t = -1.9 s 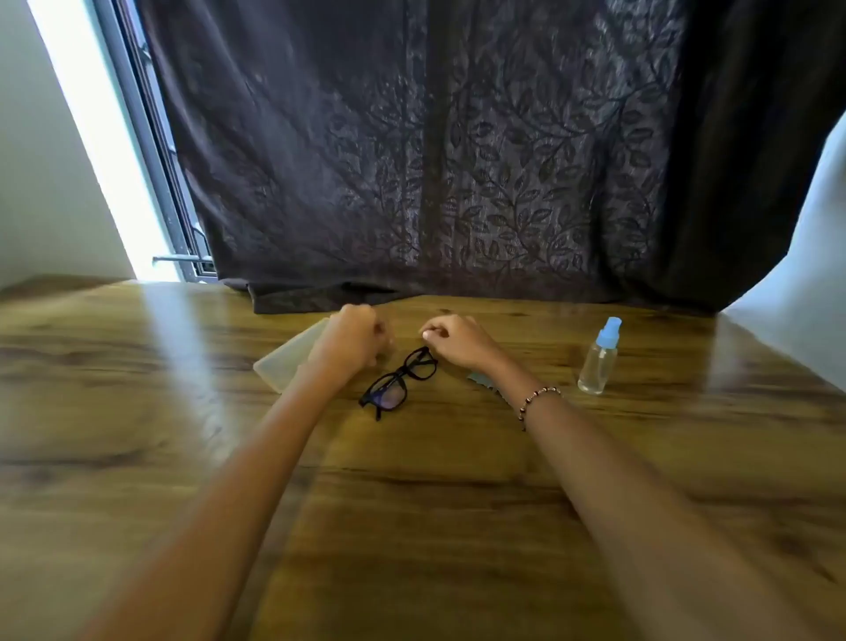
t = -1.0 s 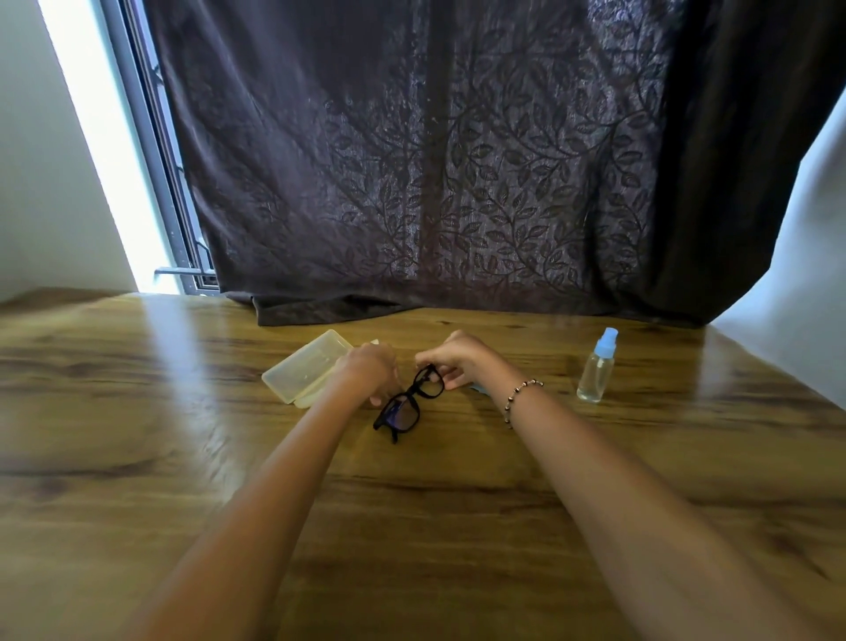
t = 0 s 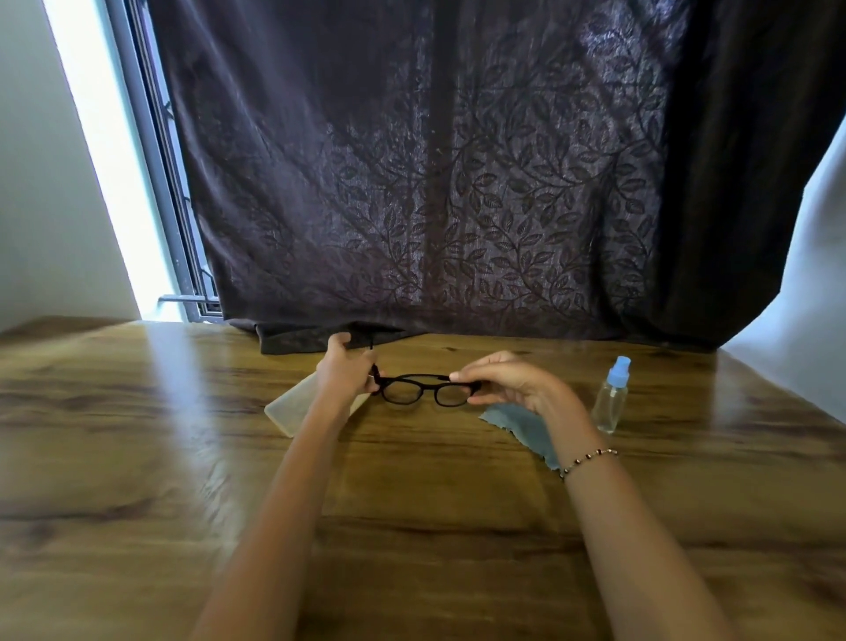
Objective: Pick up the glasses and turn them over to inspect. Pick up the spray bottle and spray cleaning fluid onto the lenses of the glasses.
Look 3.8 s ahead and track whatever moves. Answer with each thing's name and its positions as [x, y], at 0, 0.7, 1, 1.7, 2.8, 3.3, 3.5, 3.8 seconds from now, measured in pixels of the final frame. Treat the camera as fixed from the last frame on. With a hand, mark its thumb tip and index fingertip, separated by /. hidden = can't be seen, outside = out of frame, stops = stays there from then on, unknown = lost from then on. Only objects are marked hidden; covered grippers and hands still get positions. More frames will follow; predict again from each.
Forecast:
black-framed glasses: [427, 390] [441, 366] [449, 361] [448, 329] [421, 313] [437, 318] [432, 320] [423, 323]
clear spray bottle with blue top: [611, 397] [611, 397] [611, 397] [611, 397] [494, 305] [471, 307] [461, 310] [444, 324]
left hand: [369, 350]/[356, 339] [393, 352]/[404, 348] [397, 362]/[410, 356] [396, 337]/[402, 326] [366, 312]/[368, 303] [397, 313]/[397, 305] [397, 317]/[397, 312] [387, 322]/[393, 320]
right hand: [451, 379]/[450, 381] [474, 350]/[474, 355] [482, 339]/[480, 341] [590, 326]/[616, 306] [508, 276]/[493, 261] [447, 298]/[451, 258] [433, 322]/[435, 273] [439, 339]/[420, 295]

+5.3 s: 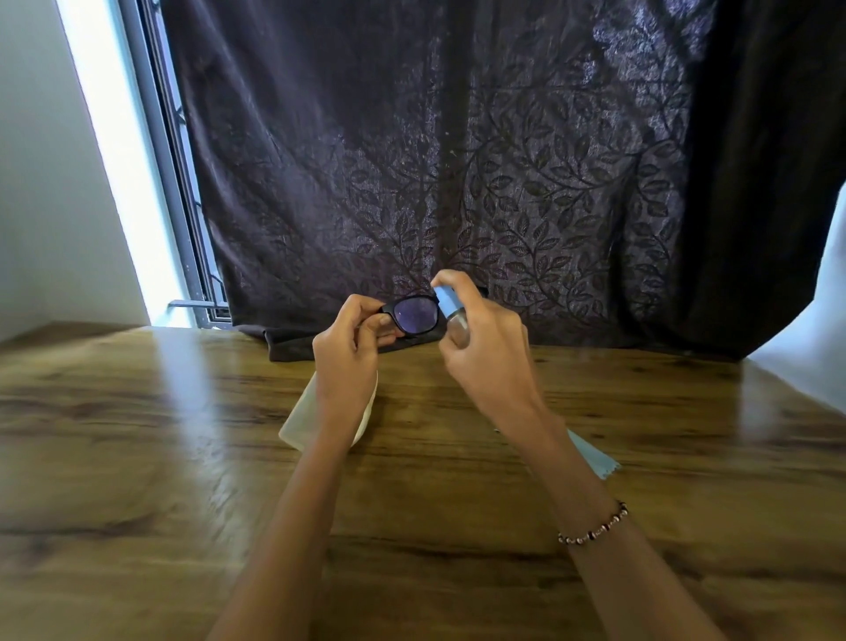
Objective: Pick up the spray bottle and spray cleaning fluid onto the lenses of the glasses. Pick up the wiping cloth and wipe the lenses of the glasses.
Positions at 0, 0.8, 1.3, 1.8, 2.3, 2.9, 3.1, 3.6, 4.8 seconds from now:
black-framed glasses: [426, 312] [442, 306] [443, 306] [442, 305] [460, 316] [465, 325] [463, 325] [459, 323] [443, 333]
clear spray bottle with blue top: [455, 316] [501, 316] [497, 308] [502, 313] [570, 322] [598, 385] stops
blue-green wiping cloth: [592, 456] [592, 456] [592, 456] [592, 456] [592, 456] [592, 456] [592, 456] [554, 448] [466, 387]
left hand: [371, 315]/[382, 312] [368, 314]/[382, 308] [370, 313]/[385, 309] [369, 314]/[384, 308] [389, 321]/[400, 320] [396, 327]/[406, 324] [393, 327]/[404, 325] [390, 327]/[400, 325] [415, 330]/[423, 331]
right hand: [451, 330]/[433, 274] [496, 327]/[485, 274] [492, 319]/[482, 262] [484, 324]/[488, 270] [554, 320]/[557, 281] [584, 374]/[602, 346] [573, 380]/[608, 352] [524, 403]/[527, 397] [461, 326]/[454, 317]

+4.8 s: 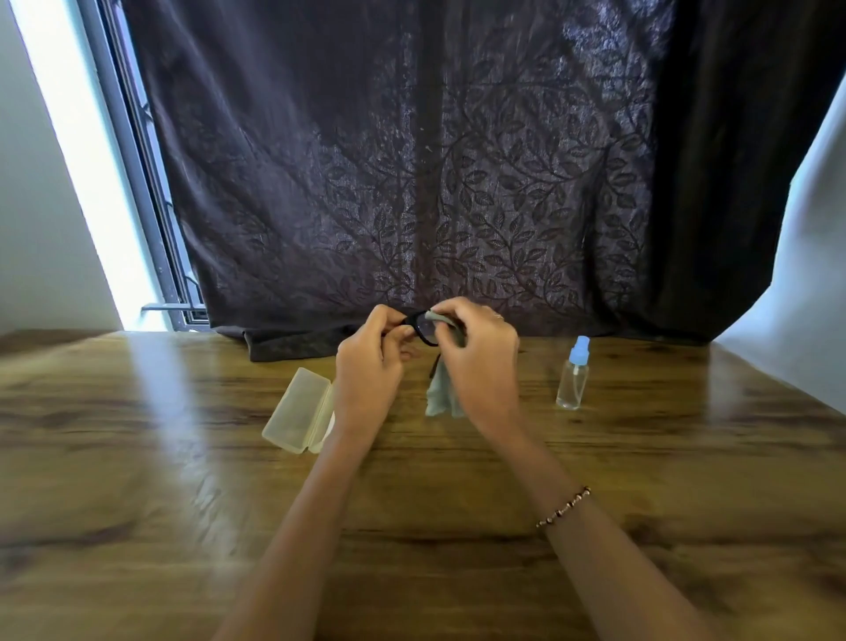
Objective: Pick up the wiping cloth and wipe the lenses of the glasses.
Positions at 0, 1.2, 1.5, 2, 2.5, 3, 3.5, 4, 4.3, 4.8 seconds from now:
black-framed glasses: [423, 326] [404, 316] [402, 315] [408, 317] [422, 313] [426, 321] stops
blue-green wiping cloth: [444, 377] [431, 345] [435, 317] [443, 322] [449, 331] [449, 356] [454, 379] [453, 387] [465, 371] [452, 353]
left hand: [395, 325]/[403, 325] [372, 316]/[380, 314] [370, 316]/[380, 313] [375, 315]/[383, 312] [362, 317]/[373, 313] [367, 319]/[375, 317] [364, 313]/[372, 317] [359, 312]/[370, 314] [366, 313]/[375, 316] [369, 314]/[378, 317]
right hand: [440, 319]/[433, 310] [447, 344]/[423, 302] [448, 350]/[423, 307] [453, 347]/[429, 303] [470, 319]/[467, 291] [459, 340]/[453, 309] [454, 349]/[455, 305] [452, 353]/[450, 317] [453, 347]/[456, 311] [443, 345]/[445, 309]

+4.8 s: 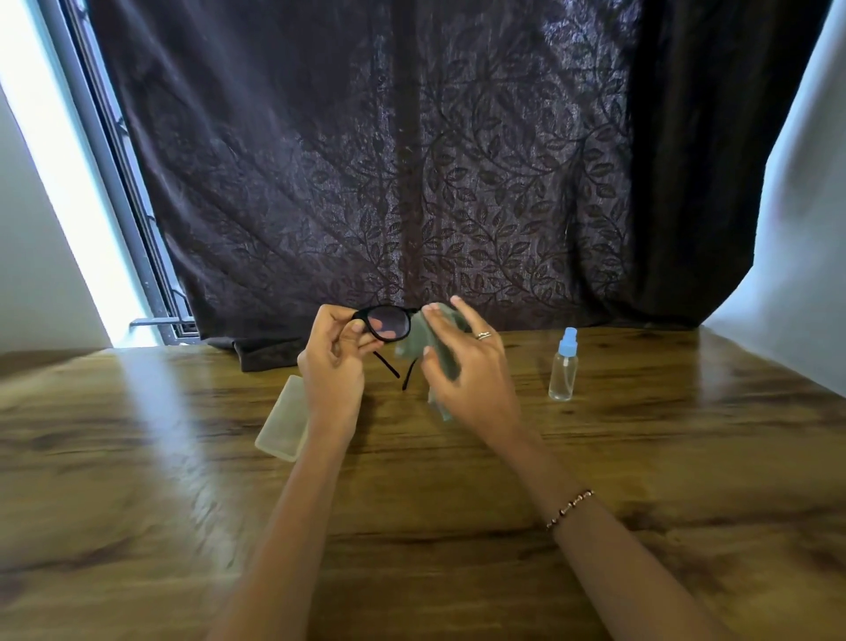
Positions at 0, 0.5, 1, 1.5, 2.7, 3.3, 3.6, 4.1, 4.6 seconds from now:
black-framed glasses: [406, 321] [405, 323] [411, 322] [406, 321] [398, 314] [409, 321] [401, 305] [407, 312] [387, 347]
blue-green wiping cloth: [434, 353] [431, 373] [447, 357] [435, 357] [493, 421] stops
left hand: [353, 318]/[363, 320] [352, 318]/[363, 321] [348, 321]/[360, 322] [344, 318]/[355, 319] [334, 315]/[346, 313] [343, 320]/[356, 315] [333, 321]/[351, 294] [395, 315]/[402, 296] [373, 325]/[376, 315]
right hand: [430, 345]/[430, 308] [418, 354]/[426, 313] [468, 322]/[463, 303] [436, 348]/[438, 314] [474, 406]/[466, 381] [457, 340]/[455, 329] [465, 309]/[468, 291] [427, 313]/[415, 301] [451, 313]/[440, 301]

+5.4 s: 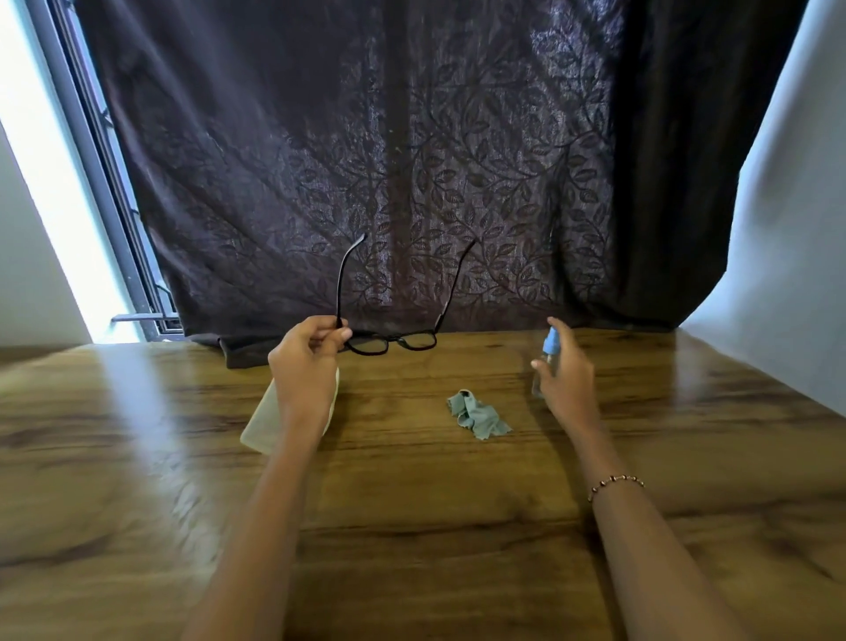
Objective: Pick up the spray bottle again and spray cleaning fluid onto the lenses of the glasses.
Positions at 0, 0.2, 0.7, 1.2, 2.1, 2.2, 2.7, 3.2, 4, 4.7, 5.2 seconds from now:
black-framed glasses: [393, 338] [393, 334] [394, 321] [395, 326] [394, 334] [394, 335] [397, 334] [403, 331] [405, 333] [390, 328] [389, 320]
clear spray bottle with blue top: [546, 362] [529, 351] [418, 338] [418, 338] [411, 344] [411, 344] [415, 341] [444, 335] [445, 337] [500, 347] [531, 371]
left hand: [344, 327]/[341, 317] [347, 328]/[344, 317] [354, 321]/[349, 312] [357, 324]/[354, 316] [356, 326]/[357, 320] [357, 326]/[358, 320] [355, 326]/[356, 321] [342, 326]/[346, 321] stops
right hand: [535, 362]/[550, 319] [526, 337]/[547, 305] [392, 360]/[398, 303] [394, 369]/[398, 301] [404, 364]/[393, 307] [405, 363]/[394, 306] [413, 357]/[400, 301] [444, 349]/[438, 292] [448, 349]/[442, 293] [496, 340]/[501, 293] [523, 368]/[541, 340]

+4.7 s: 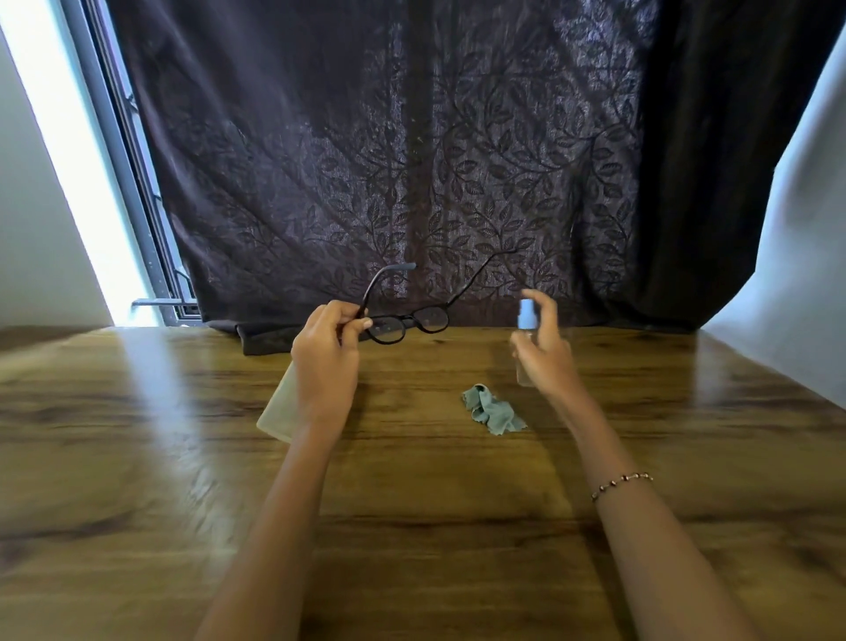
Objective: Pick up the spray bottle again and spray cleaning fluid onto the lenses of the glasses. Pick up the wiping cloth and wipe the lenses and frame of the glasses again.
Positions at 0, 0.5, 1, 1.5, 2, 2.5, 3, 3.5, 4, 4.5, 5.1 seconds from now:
black-framed glasses: [408, 320] [407, 311] [411, 314] [414, 316] [407, 328] [399, 330] [395, 329] [383, 312] [411, 330] stops
clear spray bottle with blue top: [526, 341] [555, 367] [558, 359] stops
blue-green wiping cloth: [492, 410] [492, 410] [492, 410] [503, 388] [440, 351] [423, 348] [418, 343] [406, 338] [447, 340] stops
left hand: [359, 317]/[361, 313] [370, 317]/[364, 308] [372, 317]/[366, 310] [374, 319]/[368, 310] [392, 326]/[388, 321] [377, 321]/[382, 319] [369, 320]/[376, 317] [368, 319]/[373, 314] [355, 316]/[360, 310] [344, 312]/[350, 306] [348, 311]/[353, 306]
right hand: [514, 335]/[521, 288] [541, 365]/[559, 337] [468, 372]/[500, 387] [492, 351]/[501, 376] [437, 325]/[437, 320] [410, 359]/[410, 341] [398, 357]/[407, 334] [400, 357]/[395, 333] [429, 341]/[433, 328] [438, 348]/[446, 336] [428, 344]/[438, 331]

